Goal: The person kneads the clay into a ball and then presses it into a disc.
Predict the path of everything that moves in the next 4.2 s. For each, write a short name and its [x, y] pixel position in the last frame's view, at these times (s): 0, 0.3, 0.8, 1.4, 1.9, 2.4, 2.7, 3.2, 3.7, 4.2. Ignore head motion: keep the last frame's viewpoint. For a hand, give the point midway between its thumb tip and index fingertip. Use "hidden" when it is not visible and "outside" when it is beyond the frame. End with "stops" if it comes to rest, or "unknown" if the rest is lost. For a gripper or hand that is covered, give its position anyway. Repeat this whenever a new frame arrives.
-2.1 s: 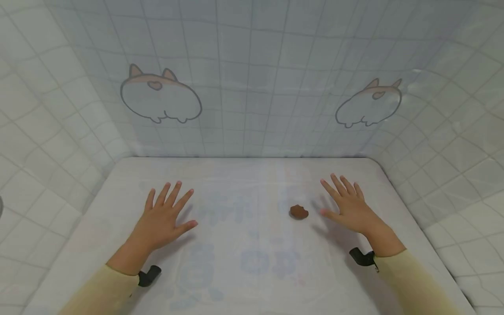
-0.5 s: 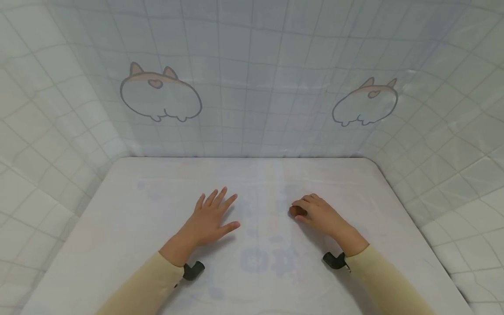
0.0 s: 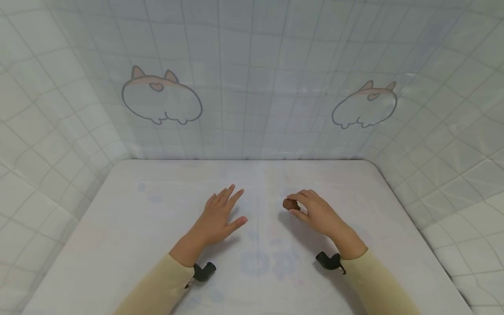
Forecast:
brown clay lump: [291, 205] [282, 194] [264, 184] [248, 189] [247, 194] [256, 207] [250, 205] [247, 205] [256, 208] [263, 203]
left hand: [237, 205] [240, 192] [236, 175] [228, 168] [235, 169] [249, 179] [230, 170] [225, 161] [243, 170] [247, 172]
right hand: [283, 207] [274, 197] [257, 187] [240, 192] [245, 185] [246, 161] [242, 166] [244, 177] [258, 175] [270, 159]

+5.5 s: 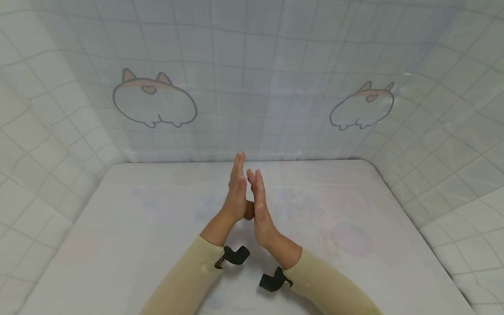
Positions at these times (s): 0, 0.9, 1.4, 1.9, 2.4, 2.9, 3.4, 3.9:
brown clay lump: [249, 210] [254, 208] [250, 205] [245, 204] [247, 202] [250, 199] [244, 201] [245, 203]
left hand: [236, 164] [239, 180] [234, 174] [229, 160] [234, 171] [236, 175] [226, 168] [231, 168]
right hand: [253, 187] [254, 161] [248, 169] [245, 180] [248, 172] [248, 159] [244, 174] [250, 180]

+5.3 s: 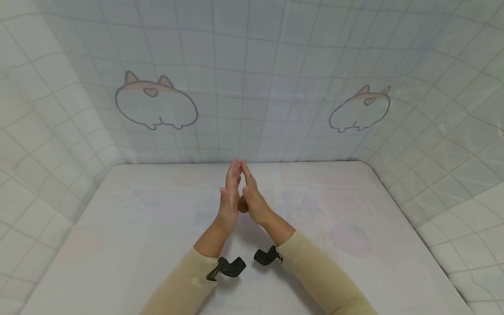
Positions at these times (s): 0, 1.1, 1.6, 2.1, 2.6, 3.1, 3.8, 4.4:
brown clay lump: [243, 205] [253, 208] [254, 206] [247, 207] [240, 207] [251, 208] [251, 204] [246, 207]
left hand: [221, 174] [241, 179] [239, 179] [228, 170] [218, 159] [239, 177] [231, 176] [229, 169]
right hand: [238, 174] [260, 167] [252, 165] [245, 177] [243, 188] [254, 168] [248, 165] [244, 182]

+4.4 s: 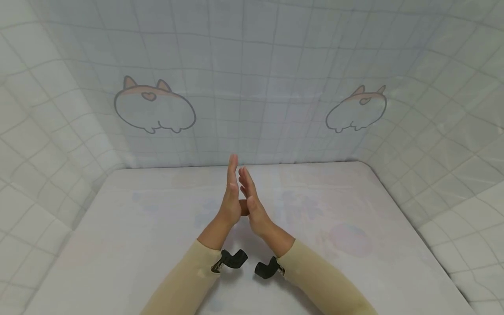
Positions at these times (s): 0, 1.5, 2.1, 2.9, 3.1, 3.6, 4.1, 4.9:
left hand: [226, 169] [232, 177] [229, 167] [238, 183] [236, 184] [230, 177] [227, 166] [238, 182]
right hand: [242, 183] [243, 173] [247, 182] [251, 167] [250, 165] [242, 177] [240, 187] [249, 171]

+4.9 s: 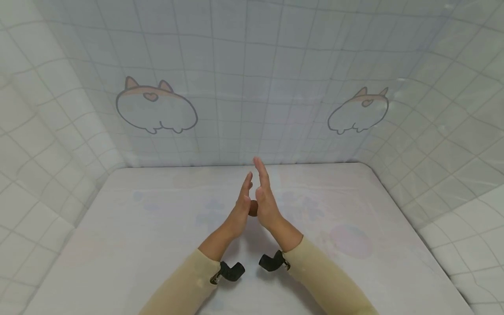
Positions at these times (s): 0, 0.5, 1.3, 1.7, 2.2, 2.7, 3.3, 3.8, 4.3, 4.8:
left hand: [241, 183] [238, 186] [235, 170] [241, 176] [243, 184] [240, 182] [236, 175] [237, 183] [233, 182] [229, 173]
right hand: [252, 174] [252, 172] [253, 184] [258, 179] [261, 166] [253, 173] [253, 184] [256, 176] [249, 171] [246, 185]

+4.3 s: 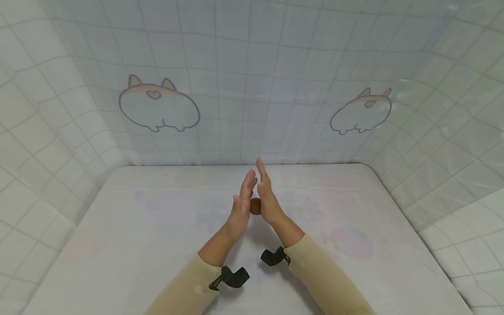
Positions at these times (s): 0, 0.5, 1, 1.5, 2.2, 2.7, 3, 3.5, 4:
left hand: [236, 182] [232, 172] [229, 170] [242, 181] [231, 181] [232, 176] [242, 181] [247, 188] [230, 179]
right hand: [252, 171] [249, 185] [253, 189] [257, 174] [251, 176] [250, 193] [263, 185] [265, 171] [250, 179]

